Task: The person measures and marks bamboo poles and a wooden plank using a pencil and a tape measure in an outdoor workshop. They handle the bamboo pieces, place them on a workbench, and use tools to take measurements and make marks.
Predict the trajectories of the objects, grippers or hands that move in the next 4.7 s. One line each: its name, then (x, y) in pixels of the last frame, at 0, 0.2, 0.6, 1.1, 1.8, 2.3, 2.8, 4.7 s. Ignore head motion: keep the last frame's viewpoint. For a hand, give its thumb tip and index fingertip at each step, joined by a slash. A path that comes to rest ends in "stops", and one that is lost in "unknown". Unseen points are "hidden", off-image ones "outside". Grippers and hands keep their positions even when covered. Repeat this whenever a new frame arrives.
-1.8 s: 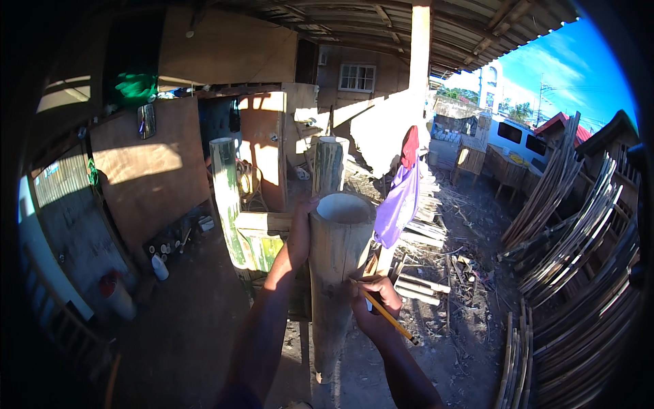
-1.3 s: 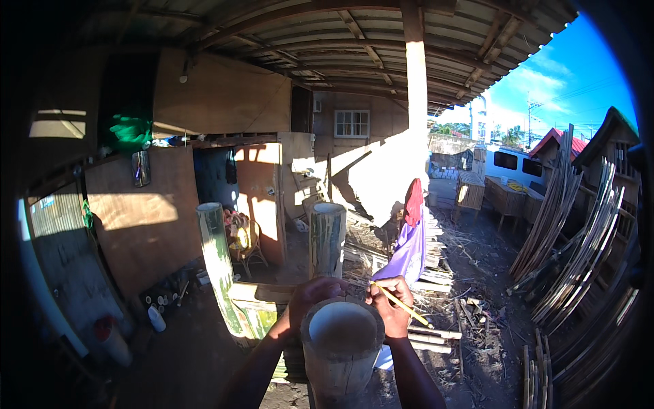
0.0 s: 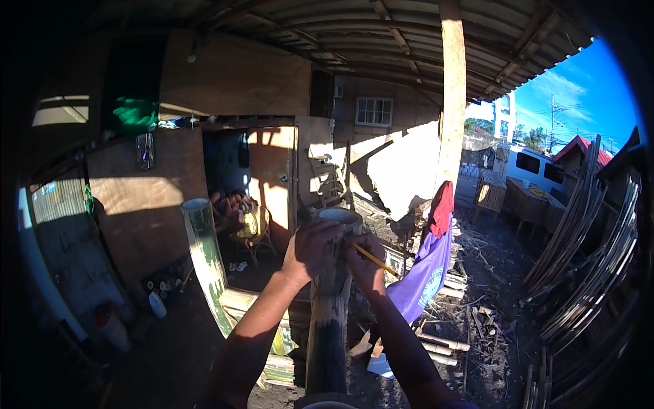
yellow pencil: (375, 260) (371, 269) (366, 289) (377, 299) outside (215, 348) (163, 262) (293, 316)
left hand: (327, 243)/(340, 228) (327, 243)/(341, 227) (322, 241)/(340, 226) (323, 245)/(339, 225) (254, 333)/(267, 314) (199, 320)/(209, 311) (177, 253)/(176, 244) (366, 253)/(365, 250)
right hand: (348, 244)/(349, 244) (343, 253)/(345, 253) (340, 272)/(344, 272) (347, 282)/(350, 283) (192, 398)/(199, 386) (209, 323)/(214, 320) (176, 252)/(182, 250) (302, 317)/(308, 319)

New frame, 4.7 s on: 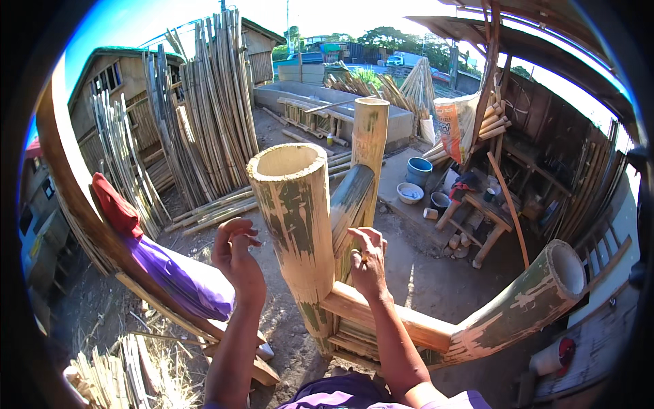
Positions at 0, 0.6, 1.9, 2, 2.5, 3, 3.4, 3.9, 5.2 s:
yellow pencil: (364, 260) (397, 156) (388, 125) (388, 125) (384, 140) (377, 166) (416, 179) (469, 285) (526, 348)
left hand: (242, 238)/(247, 226) (342, 150)/(351, 140) (354, 127)/(367, 104) (353, 126)/(368, 103) (350, 125)/(367, 103) (352, 126)/(367, 103) (334, 113)/(346, 97) (380, 246)/(411, 208) (503, 267)/(548, 253)
right hand: (354, 256)/(353, 231) (375, 139)/(378, 136) (372, 112)/(375, 108) (372, 112)/(375, 108) (370, 127)/(372, 122) (367, 155)/(369, 150) (394, 159)/(395, 154) (443, 243)/(448, 239) (544, 301)/(550, 299)

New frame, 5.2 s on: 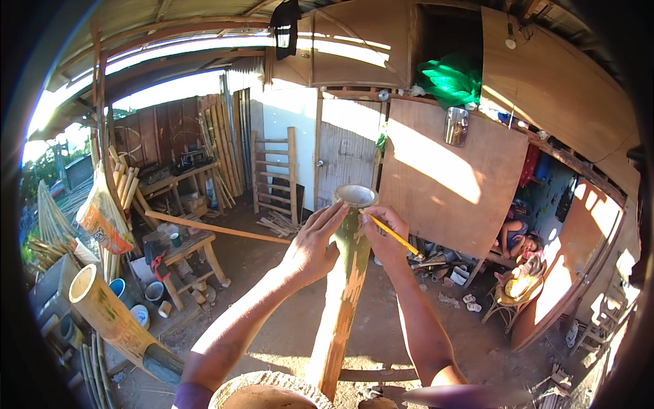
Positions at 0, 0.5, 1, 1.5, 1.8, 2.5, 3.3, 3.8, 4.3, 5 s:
yellow pencil: (393, 234) (392, 235) (386, 244) (382, 271) (373, 289) (322, 314) (377, 243) (359, 207) (292, 200) (221, 211)
left hand: (330, 244)/(345, 205) (332, 242)/(349, 208) (332, 241)/(348, 209) (329, 243)/(347, 207) (326, 249)/(339, 208) outside (384, 246)/(381, 243) (362, 209)/(363, 212) (299, 201)/(299, 205) (221, 211)/(224, 216)
right hand: (366, 219)/(366, 214) (364, 216)/(364, 211) (362, 227)/(363, 221) (356, 256)/(358, 250) (349, 282)/(354, 275) (299, 330)/(293, 327) (385, 261)/(380, 258) (371, 213)/(368, 216) (304, 205)/(303, 206) (230, 214)/(230, 215)

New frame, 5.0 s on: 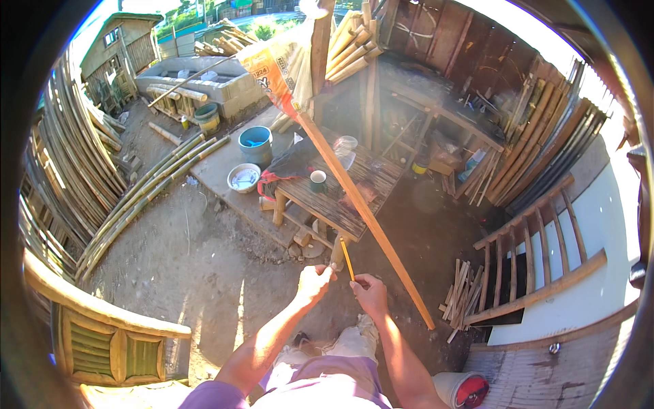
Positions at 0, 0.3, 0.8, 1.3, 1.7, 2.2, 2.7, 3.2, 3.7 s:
yellow pencil: (347, 261) (349, 231) (339, 224) (342, 216) (342, 216) hidden hidden hidden hidden
left hand: (336, 269)/(334, 276) (332, 251)/(329, 250) (334, 233)/(331, 236) (317, 251)/(313, 252) (271, 349)/(270, 345) outside unknown
right hand: (352, 283)/(354, 281) (355, 245)/(357, 244) (349, 233)/(351, 232) (330, 236)/(329, 231) (268, 336)/(267, 338) outside unknown

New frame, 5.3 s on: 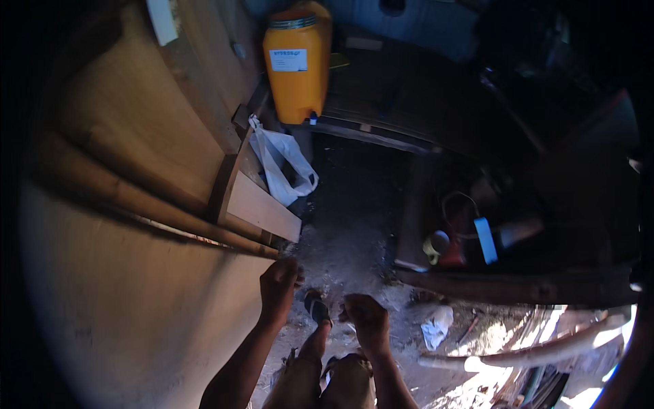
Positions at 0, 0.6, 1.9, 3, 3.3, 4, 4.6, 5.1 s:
white plastic bag: (283, 166) (283, 152) (283, 170) (293, 167) (296, 166) (292, 171) stops
left hand: (294, 269)/(297, 266) (274, 184)/(276, 195) (279, 185)/(281, 191) (288, 178)/(288, 186) (291, 177)/(290, 185) (282, 181)/(284, 186) (285, 182)/(285, 189) (289, 181)/(289, 190)
right hand: (346, 307)/(344, 302) (309, 171)/(303, 156) (291, 184)/(290, 180) (294, 161)/(293, 158) (300, 161)/(300, 158) (294, 168)/(294, 165) (298, 163)/(299, 160) (292, 168)/(293, 165)

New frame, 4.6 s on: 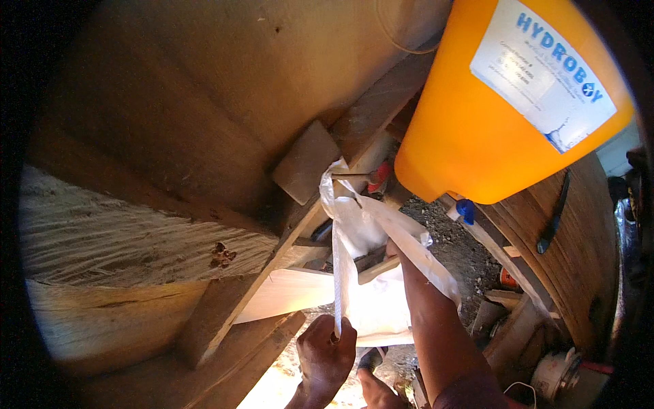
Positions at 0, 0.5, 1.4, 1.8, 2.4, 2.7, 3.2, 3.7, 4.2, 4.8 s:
white plastic bag: (373, 268) (369, 263) (365, 241) (383, 245) (383, 245) (383, 245) (383, 245) hidden hidden hidden
wooden-handled chisel: hidden hidden (391, 318) (387, 397) outside hidden hidden hidden hidden (39, 256)
left hand: (346, 321)/(339, 335) (353, 313)/(346, 327) (338, 303)/(335, 301) (347, 398)/(358, 371) unknown
right hand: (384, 232)/(387, 225) (371, 236)/(375, 228) (408, 333)/(415, 327) outside outside unknown

